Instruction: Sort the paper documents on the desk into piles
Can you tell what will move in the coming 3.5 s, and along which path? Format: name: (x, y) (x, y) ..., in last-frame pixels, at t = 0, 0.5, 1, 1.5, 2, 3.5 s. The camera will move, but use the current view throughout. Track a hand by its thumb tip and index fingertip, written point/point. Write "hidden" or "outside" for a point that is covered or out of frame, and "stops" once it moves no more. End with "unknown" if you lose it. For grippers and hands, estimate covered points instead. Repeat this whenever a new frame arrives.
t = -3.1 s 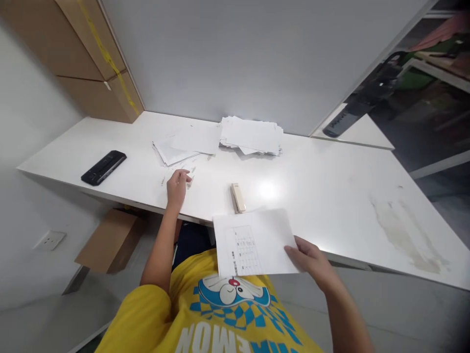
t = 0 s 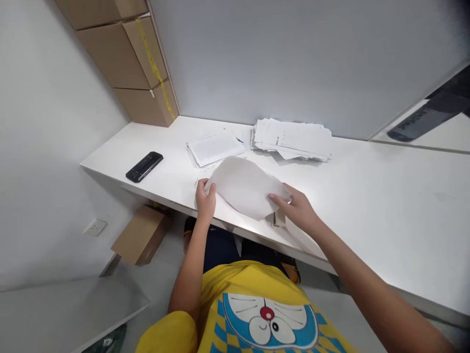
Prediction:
blank white paper sheets: (246, 187) (246, 195) (247, 233) (301, 257) (320, 255) (319, 125)
left hand: (213, 183)/(210, 182) (213, 186)/(205, 181) (204, 231)/(212, 224) (246, 233)/(241, 215) (284, 224)/(292, 203) (213, 160)/(202, 151)
right hand: (266, 192)/(266, 192) (267, 194)/(265, 193) (296, 256)/(282, 251) (336, 264)/(330, 258) (353, 257)/(352, 253) (337, 136)/(336, 133)

